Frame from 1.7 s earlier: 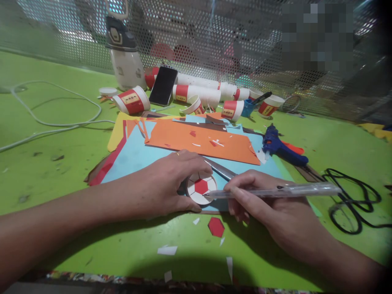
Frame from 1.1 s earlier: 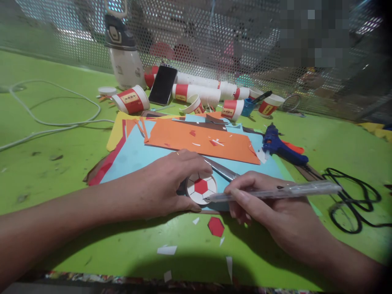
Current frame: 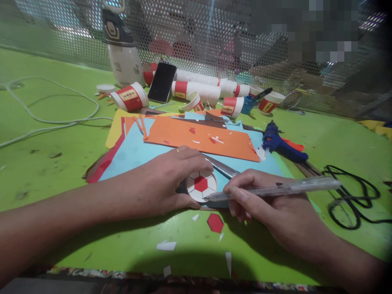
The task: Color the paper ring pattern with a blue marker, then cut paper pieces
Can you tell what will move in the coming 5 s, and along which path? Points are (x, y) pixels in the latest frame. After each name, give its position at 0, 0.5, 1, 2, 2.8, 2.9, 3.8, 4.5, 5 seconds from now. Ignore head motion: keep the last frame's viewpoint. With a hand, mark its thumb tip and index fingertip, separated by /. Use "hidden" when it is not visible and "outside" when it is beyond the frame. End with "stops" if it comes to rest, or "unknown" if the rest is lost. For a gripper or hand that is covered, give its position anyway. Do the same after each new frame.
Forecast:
clear silver pen: (273, 190) (275, 190) (274, 193) (317, 170) (290, 178) (289, 178) (289, 176) (308, 132) (254, 155)
left hand: (205, 201)/(209, 181) (205, 200)/(213, 182) (205, 197)/(213, 183) (200, 203)/(205, 178) (209, 187)/(213, 184) (207, 187)/(213, 186) (189, 167)/(186, 177) (200, 176)/(201, 165) (198, 201)/(215, 171)
right hand: (228, 190)/(228, 203) (229, 186)/(229, 200) (230, 194)/(230, 207) (270, 162)/(262, 169) (254, 169)/(246, 177) (251, 171)/(244, 178) (253, 168)/(245, 176) (283, 122)/(277, 123) (240, 148)/(238, 139)

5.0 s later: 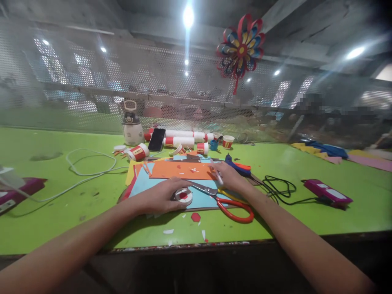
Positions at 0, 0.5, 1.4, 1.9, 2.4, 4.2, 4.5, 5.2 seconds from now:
white paper disc with red hexagon: (183, 196) (185, 189) (191, 188) (189, 193) (187, 195) (188, 200) (188, 200) (181, 195)
clear silver pen: (217, 176) (210, 172) (211, 171) (211, 171) (211, 171) (211, 171) (211, 171) hidden
small blue paint jar: (214, 145) (214, 145) (214, 145) (214, 145) (214, 145) (214, 140) (217, 134) (197, 179)
black marker with blue tip: (219, 139) (219, 139) (219, 139) hidden hidden (217, 135) (225, 131) (210, 172)
left hand: (186, 205)/(193, 187) (187, 198)/(192, 171) (187, 199)/(196, 178) (188, 201)/(195, 187) (185, 205)/(189, 192) (190, 200)/(189, 196) (186, 213)/(191, 197) (181, 207)/(184, 192)
right hand: (210, 173)/(208, 168) (213, 165)/(210, 164) (195, 186)/(197, 194) (193, 188)/(197, 195) (224, 138)/(225, 138) (211, 136)/(213, 136) (216, 130)/(217, 129) (195, 186)/(194, 177)

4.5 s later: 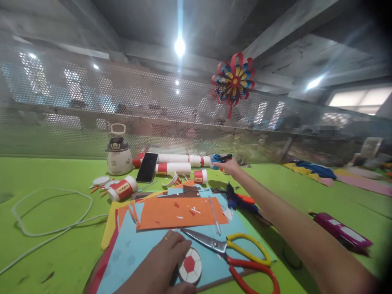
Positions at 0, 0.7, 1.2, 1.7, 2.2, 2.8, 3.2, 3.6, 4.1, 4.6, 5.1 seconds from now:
white paper disc with red hexagon: (190, 265) (181, 263) (183, 274) outside (166, 247) (174, 257) (173, 256) (173, 257) hidden hidden hidden
small blue paint jar: (216, 162) (202, 238) (198, 222) (181, 236) (194, 248) (196, 250) (198, 254) (198, 254) (199, 255) (201, 252) (199, 251)
black marker with blue tip: (225, 158) (222, 241) (217, 220) (192, 230) (209, 248) (211, 250) (212, 244) (217, 257) (219, 253) (230, 260) (225, 260)
left hand: (188, 292)/(193, 259) (182, 287)/(184, 254) outside/(189, 261) outside/(199, 293) (171, 266)/(170, 242) (179, 282)/(179, 247) (178, 278)/(178, 245) (179, 274)/(181, 241) (202, 281)/(198, 237) (203, 268)/(199, 239) (200, 267)/(198, 237)
right hand: (214, 157)/(215, 155) (201, 253)/(197, 232) (198, 226)/(197, 207) (180, 244)/(180, 227) (193, 259)/(191, 241) (205, 255)/(196, 221) (205, 228)/(204, 227) (203, 234)/(206, 238) (201, 237)/(202, 237) (214, 226)/(217, 233) (219, 227)/(218, 232)

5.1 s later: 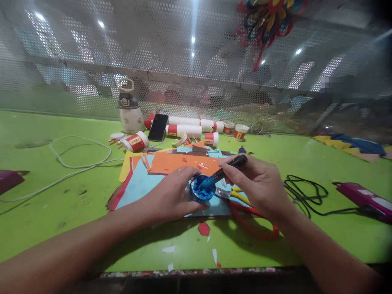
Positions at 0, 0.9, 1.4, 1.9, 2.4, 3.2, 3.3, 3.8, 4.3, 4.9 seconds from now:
black marker with blue tip: (225, 171) (223, 170) (226, 167) (232, 184) (225, 184) (223, 178) (225, 172) stops
left hand: (202, 203)/(202, 182) (198, 201)/(201, 179) (201, 200)/(202, 176) (202, 197)/(207, 176) (201, 196)/(205, 176) (199, 195)/(204, 176) (197, 197)/(205, 177) stops
right hand: (224, 168)/(223, 172) (222, 164)/(222, 170) (231, 164)/(227, 167) (224, 190)/(224, 186) (221, 189)/(219, 185) (215, 184)/(215, 189) (217, 178)/(215, 186) (215, 177)/(217, 189) (217, 175)/(222, 189) (217, 177)/(218, 189)

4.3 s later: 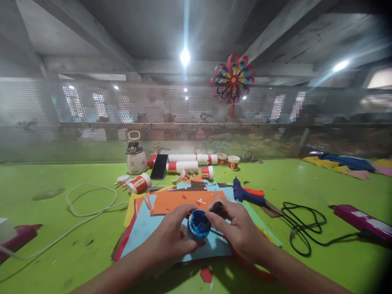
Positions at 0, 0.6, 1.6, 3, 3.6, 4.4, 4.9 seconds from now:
small blue paint jar: (199, 225) (198, 223) (194, 218) (193, 217) (194, 219) (195, 224) (197, 226)
black marker with blue tip: (214, 209) (215, 210) (205, 200) (212, 205) (212, 209) (212, 207) (212, 211)
left hand: (194, 241)/(199, 215) (196, 238)/(200, 217) (198, 233)/(197, 211) (193, 232)/(198, 209) (193, 233)/(198, 209) (193, 238)/(200, 216) (192, 243)/(200, 216)
right hand: (207, 212)/(215, 225) (207, 214)/(212, 225) (202, 209)/(201, 206) (215, 210)/(209, 207) (211, 212)/(207, 212) (213, 203)/(212, 208) (208, 210)/(214, 220)

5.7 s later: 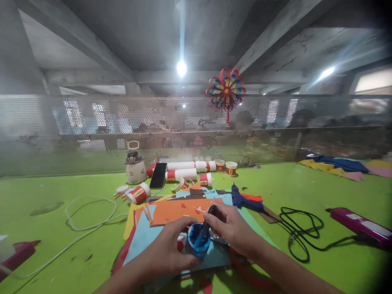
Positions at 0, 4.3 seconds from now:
left hand: (192, 260)/(203, 231) (208, 240)/(208, 230)

